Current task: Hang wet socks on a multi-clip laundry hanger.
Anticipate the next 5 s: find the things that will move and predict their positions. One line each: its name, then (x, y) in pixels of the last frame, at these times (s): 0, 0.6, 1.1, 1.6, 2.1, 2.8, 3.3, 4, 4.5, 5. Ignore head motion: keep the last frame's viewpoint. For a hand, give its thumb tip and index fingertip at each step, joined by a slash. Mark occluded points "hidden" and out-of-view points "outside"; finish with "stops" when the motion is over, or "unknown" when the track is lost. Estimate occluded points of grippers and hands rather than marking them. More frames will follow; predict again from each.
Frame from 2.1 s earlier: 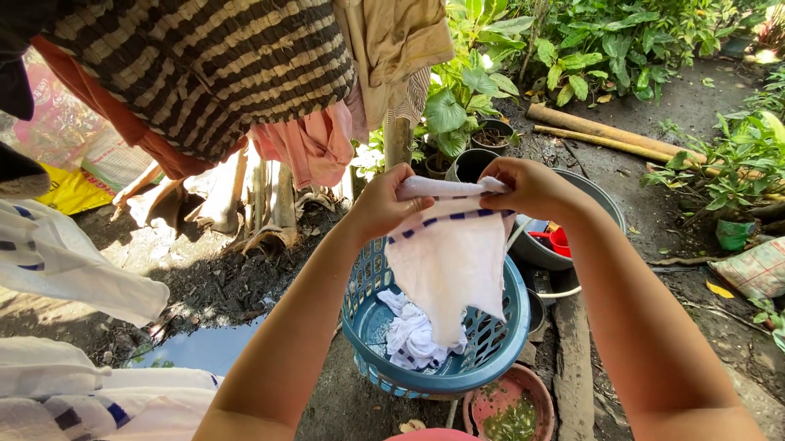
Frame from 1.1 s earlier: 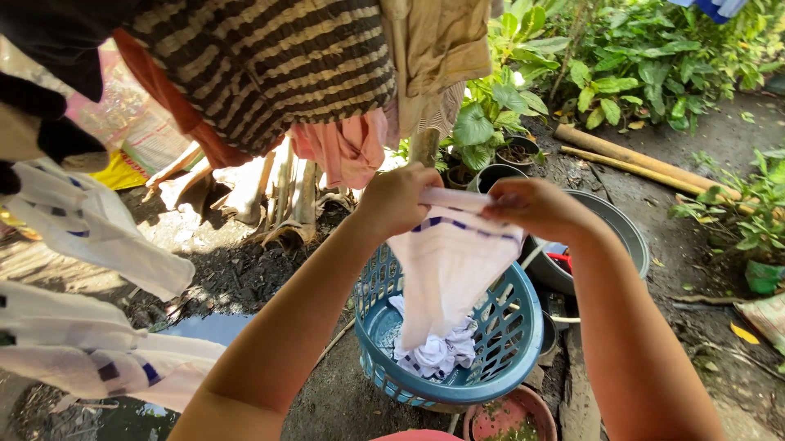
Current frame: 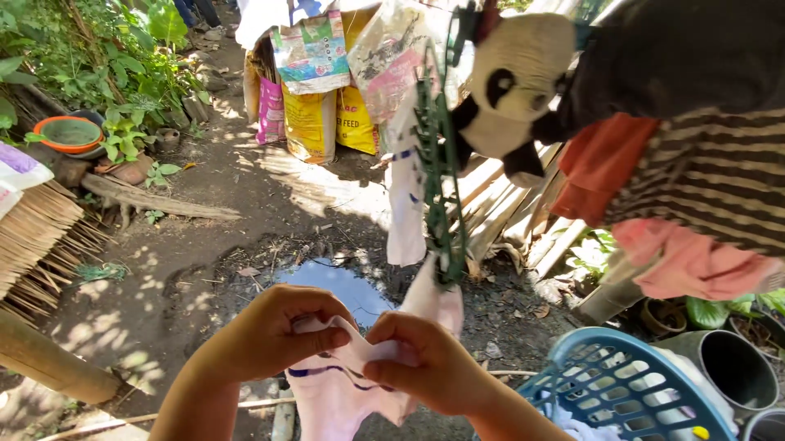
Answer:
white sock with blue and grey stripes: (343, 392) (337, 308) (381, 282) (388, 257) (361, 241) (354, 248) (385, 230) (401, 257) (436, 234) (400, 235)
green multi-clip hanger: (439, 172) (439, 172) (439, 172) (439, 172) (494, 137) (476, 130) (490, 131) (485, 123) stops
left hand: (349, 342)/(353, 333) (346, 265)/(349, 258) (388, 214)/(390, 209) (367, 188)/(374, 185) (372, 170)/(379, 169) (393, 162)/(397, 156) (401, 166)/(398, 165) (402, 215)/(401, 214) (419, 260)/(416, 249) (430, 358)/(430, 351)
right hand: (373, 373)/(372, 352) (477, 280)/(475, 258) (429, 219)/(426, 193) (406, 194)/(405, 192) (448, 105)/(456, 111) (432, 148)/(427, 150) (436, 154)/(436, 157) (426, 214)/(430, 203) (460, 202)/(466, 199) (425, 346)/(424, 337)

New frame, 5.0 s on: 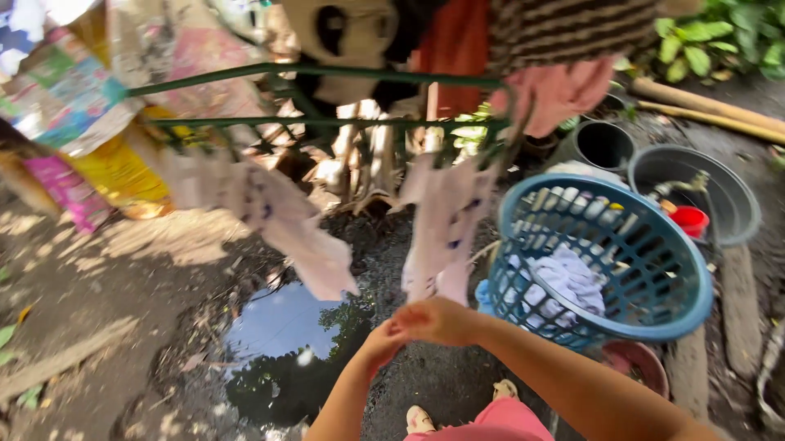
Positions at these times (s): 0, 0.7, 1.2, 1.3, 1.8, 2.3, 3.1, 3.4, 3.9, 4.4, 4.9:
white sock with blue and grey stripes: hidden hidden hidden hidden hidden (539, 328) (652, 208) (679, 215) (671, 218) (697, 210) (738, 183)
left hand: (414, 334)/(409, 326) (581, 276)/(575, 267) (577, 278)/(561, 270) (578, 278)/(564, 273) (572, 279)/(564, 276) (568, 275)/(559, 270) (606, 205)/(616, 205) (668, 190)/(697, 192) (617, 181)/(653, 199) (668, 171)/(674, 190) (740, 227)/(736, 213)
right hand: (405, 337)/(399, 328) (662, 280)/(649, 276) (578, 299)/(576, 302) (565, 314)/(566, 317) (546, 313)/(546, 314) (547, 320)/(549, 326) (730, 177)/(722, 170) (727, 193)/(670, 190) (676, 216)/(679, 209) (756, 168)/(718, 160) (729, 187)/(704, 152)

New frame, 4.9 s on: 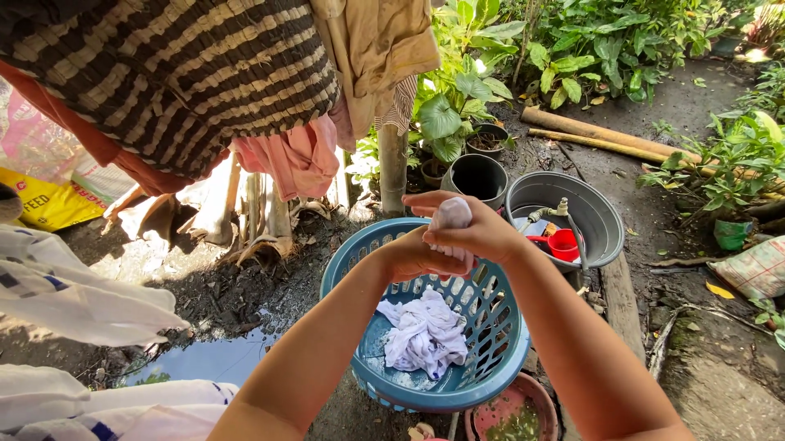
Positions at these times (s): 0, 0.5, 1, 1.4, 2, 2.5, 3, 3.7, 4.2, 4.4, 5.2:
white sock with blue and grey stripes: (451, 228) (452, 217) (442, 245) (440, 242) (434, 238) (429, 238) (432, 248) (407, 262) (340, 219) (303, 207) outside
left hand: (464, 271)/(470, 252) (467, 257)/(463, 238) (455, 263)/(461, 244) (451, 248)/(444, 242) (444, 266)/(419, 217) (397, 211)/(396, 203) (423, 187)/(428, 174) (403, 210)/(387, 189) (290, 128)/(272, 122) (216, 117)/(216, 124) outside
right hand: (428, 238)/(410, 202) (435, 192)/(430, 207) (439, 184)/(427, 223) (446, 187)/(437, 214) (466, 202)/(446, 216) (468, 216)/(463, 227) (437, 244)/(441, 223) (438, 173)/(430, 178) (366, 116)/(372, 116) (321, 106)/(336, 97) outside

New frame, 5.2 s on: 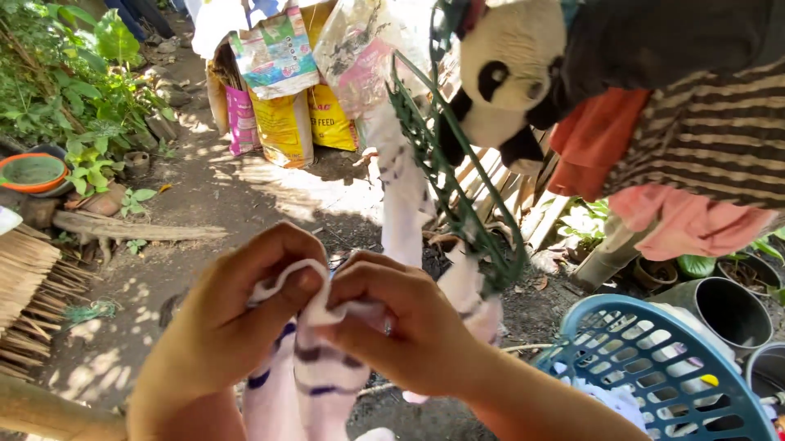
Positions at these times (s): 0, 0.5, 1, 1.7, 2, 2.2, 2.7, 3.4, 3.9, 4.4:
white sock with blue and grey stripes: (313, 361) (357, 287) (395, 300) (384, 266) (376, 260) (363, 276) (334, 289) (337, 292) (366, 278) (364, 258)
green multi-clip hanger: (456, 172) (456, 172) (456, 172) (456, 172) (456, 172) (456, 172) (455, 153) (439, 148) (438, 144) (432, 150)
left hand: (314, 280)/(319, 273) (337, 263)/(336, 254) (371, 234)/(372, 232) (363, 225)/(368, 224) (367, 203)/(366, 198) (369, 206)/(367, 200) (337, 234)/(337, 233) (352, 232)/(353, 229) (375, 203)/(376, 199) (380, 189)/(383, 185)
right hand: (325, 342)/(328, 325) (360, 256)/(358, 252) (423, 221)/(421, 219) (425, 223)/(426, 225) (421, 202)/(419, 202) (409, 192)/(417, 182) (423, 143)/(433, 142) (421, 173)/(437, 151) (436, 174)/(428, 172) (422, 177)/(422, 178)

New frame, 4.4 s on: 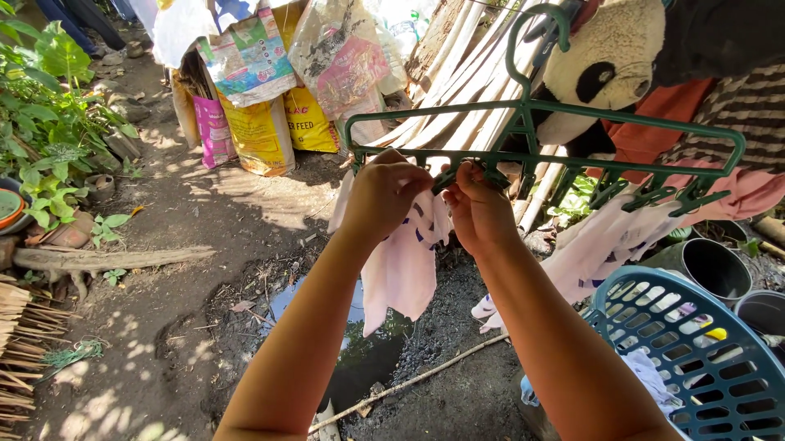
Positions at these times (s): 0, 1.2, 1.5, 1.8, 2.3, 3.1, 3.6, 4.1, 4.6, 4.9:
white sock with blue and grey stripes: (402, 257) (471, 230) (473, 250) stops
white sock with blue and grey stripes: hidden hidden hidden hidden hidden hidden (629, 388) (728, 354) outside outside
green multi-clip hanger: (534, 147) (553, 140) stops
left hand: (427, 185)/(429, 180) (465, 257)/(453, 217) (481, 277)/(451, 259) (540, 394)/(530, 405) (661, 360)/(643, 314) (636, 360)/(607, 334) (633, 350)/(607, 336) (694, 320)/(717, 339) outside outside
right hand: (465, 167)/(464, 168) (475, 211)/(488, 186) (493, 230)/(514, 194) (533, 328)/(509, 293) (730, 355)/(704, 338) (596, 405)/(594, 410) (632, 386)/(629, 386) (782, 370)/(773, 352) outside outside

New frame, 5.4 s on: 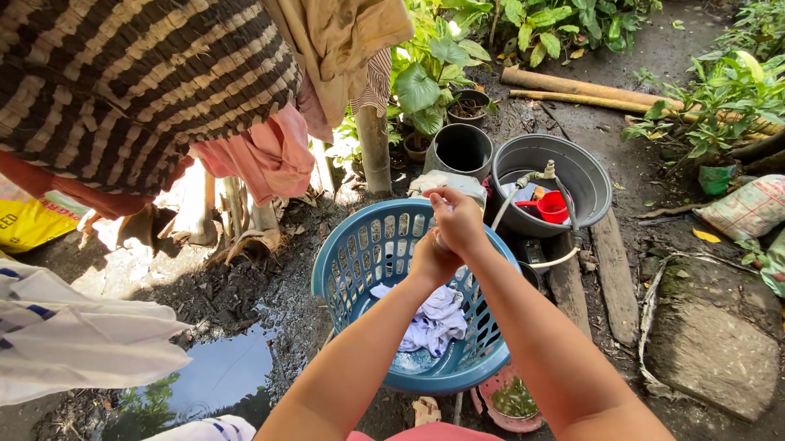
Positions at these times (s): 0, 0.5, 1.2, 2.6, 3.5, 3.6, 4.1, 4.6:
white sock with blue and grey stripes: (442, 233) (435, 242) (424, 230) (347, 271) outside outside outside outside
left hand: (470, 250)/(461, 232) (455, 268)/(443, 247) (415, 244)/(410, 229) (271, 235)/(284, 221) outside outside outside outside
right hand: (431, 194)/(423, 196) (427, 211)/(426, 214) (450, 208)/(448, 205) (379, 173)/(363, 162) outside outside (24, 384)/(28, 366) outside/(24, 261)

